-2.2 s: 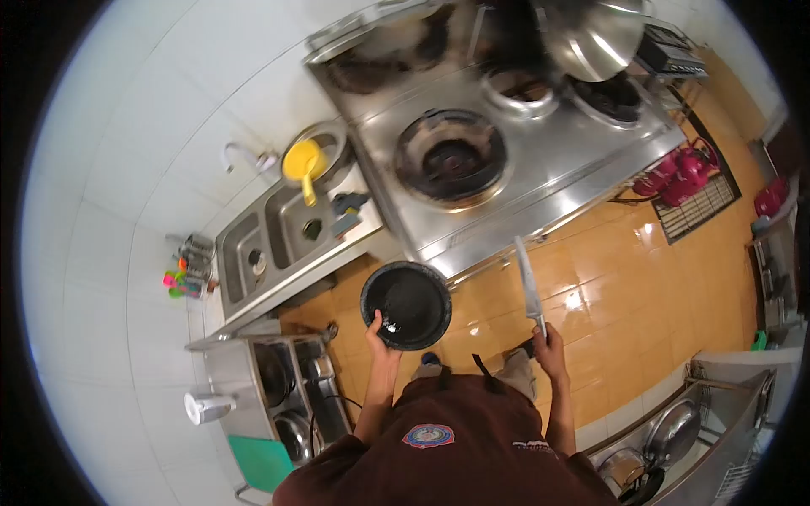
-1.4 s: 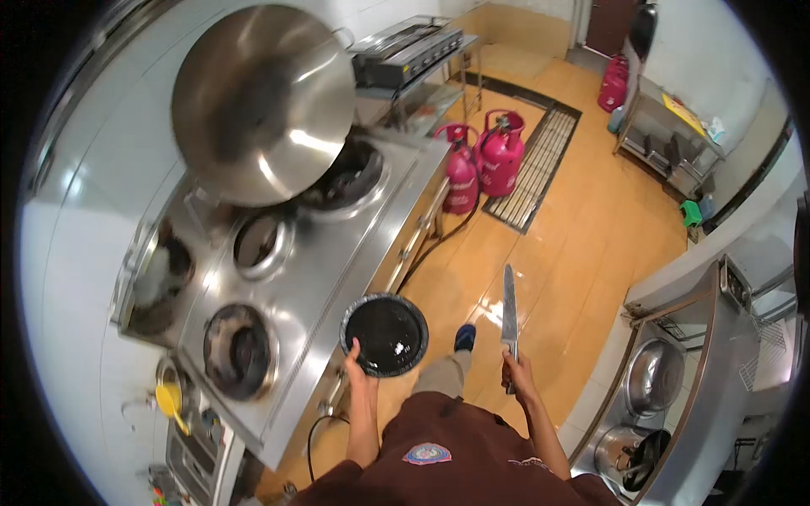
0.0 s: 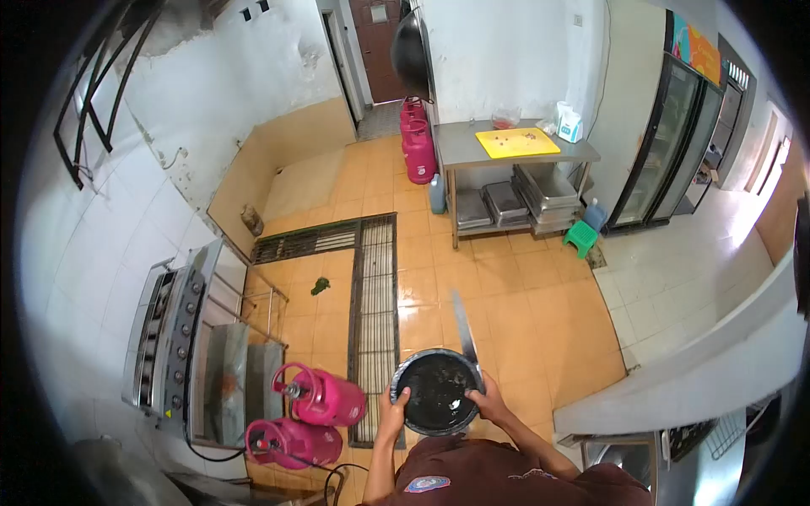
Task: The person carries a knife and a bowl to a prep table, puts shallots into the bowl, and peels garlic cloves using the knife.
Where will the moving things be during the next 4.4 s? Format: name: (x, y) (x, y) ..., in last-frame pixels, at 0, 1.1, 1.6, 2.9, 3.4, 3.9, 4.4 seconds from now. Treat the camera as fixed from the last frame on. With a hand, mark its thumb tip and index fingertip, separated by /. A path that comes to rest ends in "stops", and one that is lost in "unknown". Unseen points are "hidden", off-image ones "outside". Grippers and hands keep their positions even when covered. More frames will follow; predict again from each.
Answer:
black stone bowl: (437, 392) (491, 177) (481, 145) (463, 149) (475, 124) (474, 123) (465, 146)
large kitchen knife: (467, 342) (505, 159) (517, 139) (524, 120) (534, 137) (533, 134) (504, 131)
left hand: (409, 387)/(407, 378) (474, 175)/(471, 175) (469, 142)/(464, 142) (454, 151)/(447, 151) (497, 130)/(496, 130) (484, 129)/(483, 127) (457, 142)/(447, 142)
right hand: (469, 391)/(467, 372) (509, 175)/(509, 175) (520, 145)/(520, 150) (533, 126)/(535, 129) (541, 142)/(546, 147) (537, 135)/(538, 142) (509, 132)/(512, 138)

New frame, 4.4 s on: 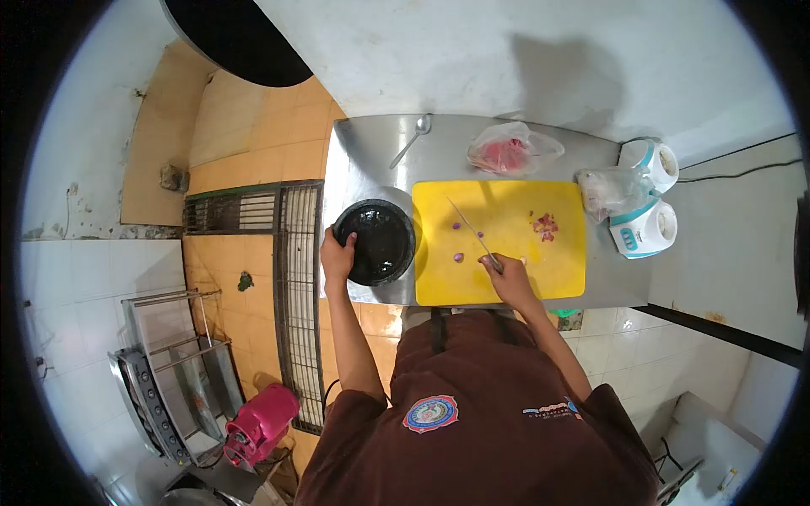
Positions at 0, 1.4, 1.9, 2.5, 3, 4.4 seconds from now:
black stone bowl: (373, 242) (405, 265) (451, 272) (369, 251) (380, 248) (379, 249)
large kitchen knife: (476, 237) (501, 215) (548, 219) (506, 211) (451, 210) (494, 253)
left hand: (355, 234)/(335, 225) (369, 257)/(371, 252) (420, 261)/(422, 256) (336, 257)/(339, 250) (350, 257)/(342, 250) (475, 254)/(471, 250)
right hand: (482, 261)/(488, 265) (494, 248)/(503, 253) (535, 251)/(539, 255) (500, 243)/(507, 249) (441, 238)/(444, 246) (508, 279)/(513, 277)

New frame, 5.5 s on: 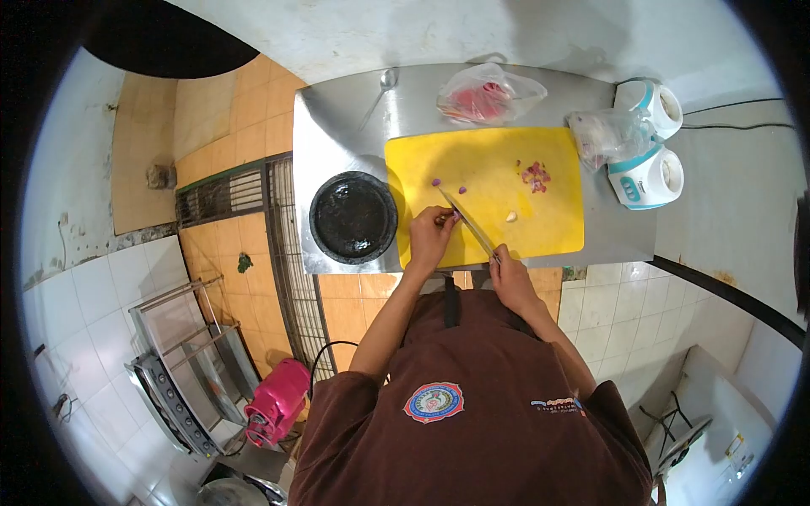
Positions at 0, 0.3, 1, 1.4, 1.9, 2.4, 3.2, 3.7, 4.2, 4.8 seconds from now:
large kitchen knife: (473, 229) (471, 227) (476, 233) (471, 226) (486, 243) (506, 264) (494, 240) (490, 238) (477, 234) (501, 233)
peeled purple shallot: (454, 215) (454, 216) (455, 215) (454, 216) (454, 216) (456, 215) (455, 211) (453, 214) (357, 214) (343, 216)
left hand: (455, 217)/(450, 213) (454, 216)/(449, 213) (454, 216)/(449, 213) (454, 216)/(448, 212) (455, 217)/(448, 213) (457, 217)/(453, 208) (454, 218)/(455, 211) (452, 219)/(452, 212) (353, 221)/(352, 207) (437, 184)/(441, 172)
right hand: (492, 260)/(498, 256) (490, 262)/(496, 255) (496, 270)/(502, 263) (489, 260)/(494, 251) (503, 278)/(508, 267) (528, 287)/(529, 282) (505, 273)/(506, 271) (501, 271)/(502, 269) (490, 265)/(494, 267) (507, 270)/(509, 269)

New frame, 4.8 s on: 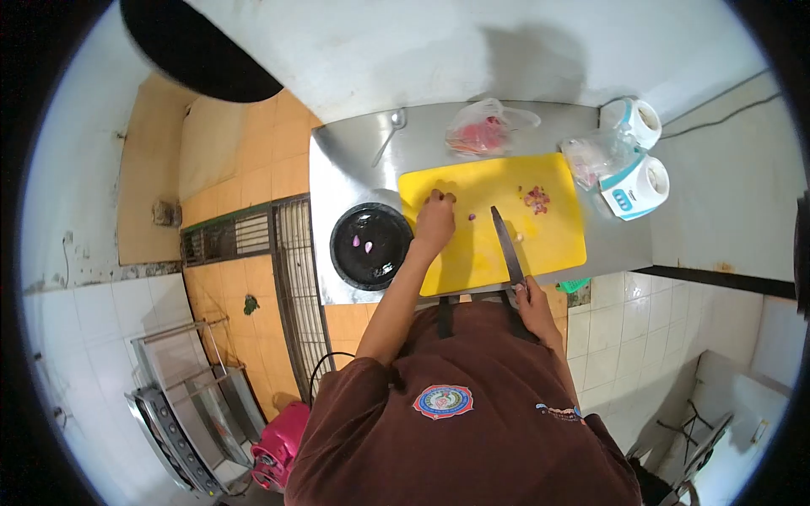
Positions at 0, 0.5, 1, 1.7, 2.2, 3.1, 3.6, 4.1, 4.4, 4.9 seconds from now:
large kitchen knife: (510, 253) (511, 255) (500, 251) (558, 233) (538, 217) (500, 211) (480, 196) (499, 179) (502, 198) (492, 193)
peeled purple shallot: (444, 202) (416, 217) (383, 235) (378, 249) stops
peeled purple shallot: (472, 216) (475, 213) (385, 237) (382, 248) stops
white garlic clove: (519, 237) (519, 237) (519, 237) (520, 228) (495, 232) (404, 227) (485, 199) (492, 208) stops
left hand: (449, 211)/(452, 201) (476, 216)/(479, 211) (382, 233)/(383, 226) (519, 247)/(523, 236) (499, 235)/(501, 224) (406, 234)/(403, 220) (488, 211)/(491, 197) (489, 211)/(495, 202) (491, 211)/(494, 200) (496, 217)/(496, 203)
right hand: (519, 286)/(520, 286) (521, 286)/(523, 288) (514, 282)/(516, 284) (563, 268)/(562, 275) (556, 247)/(558, 251) (521, 239)/(524, 246) (518, 225)/(500, 202) (529, 218)/(504, 201) (523, 225)/(504, 197) (526, 227)/(514, 196)

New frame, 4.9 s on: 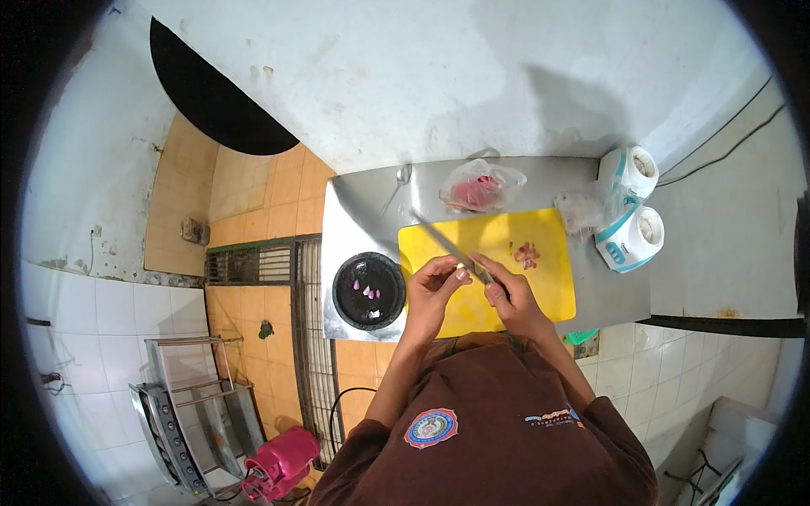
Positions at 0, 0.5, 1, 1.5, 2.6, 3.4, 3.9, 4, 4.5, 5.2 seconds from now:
large kitchen knife: (457, 253) (487, 281) (483, 287) (482, 289) (481, 263) (452, 266) (477, 244) (474, 245) (467, 243) (466, 241)
left hand: (462, 274)/(463, 261) (462, 282)/(462, 277) (464, 281)/(460, 274) (463, 288)/(460, 284) (472, 276)/(472, 267) (467, 279)/(464, 272) (467, 272)/(462, 263) stops
right hand: (486, 284)/(479, 256) (504, 300)/(506, 295) (503, 308)/(506, 305) (503, 310)/(505, 305) (505, 281)/(495, 276) (478, 291)/(473, 262) (495, 270)/(474, 262) (494, 271)/(476, 258) (493, 275)/(476, 262) (495, 269)/(497, 293)

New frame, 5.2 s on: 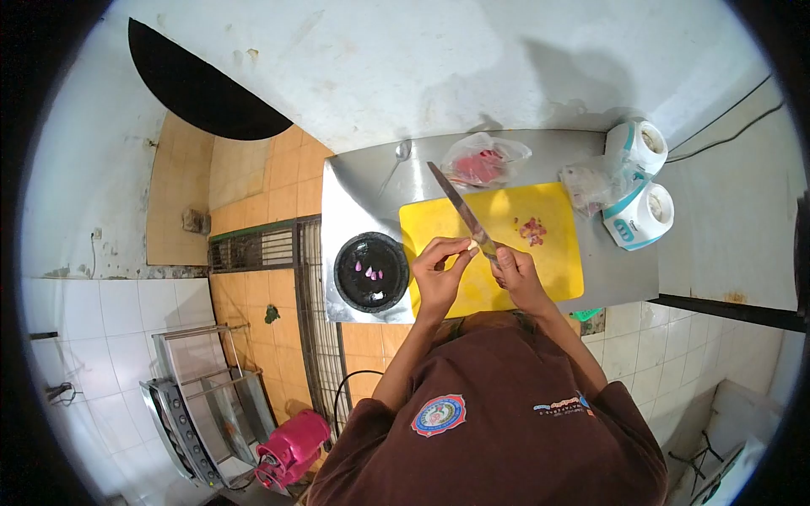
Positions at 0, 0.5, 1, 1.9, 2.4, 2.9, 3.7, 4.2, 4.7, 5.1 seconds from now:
large kitchen knife: (470, 219) (469, 221) (480, 223) (481, 217) (483, 253) (480, 255) (474, 251) (478, 256) (466, 244) (477, 256)
right hand: (500, 248)/(503, 273) (499, 249)/(499, 274) (504, 244)/(497, 269) (502, 247)/(494, 242) (502, 278)/(505, 270) (502, 282)/(504, 274) (494, 280)/(497, 273) (498, 284)/(502, 276) (486, 272)/(488, 262) (498, 283)/(499, 274)

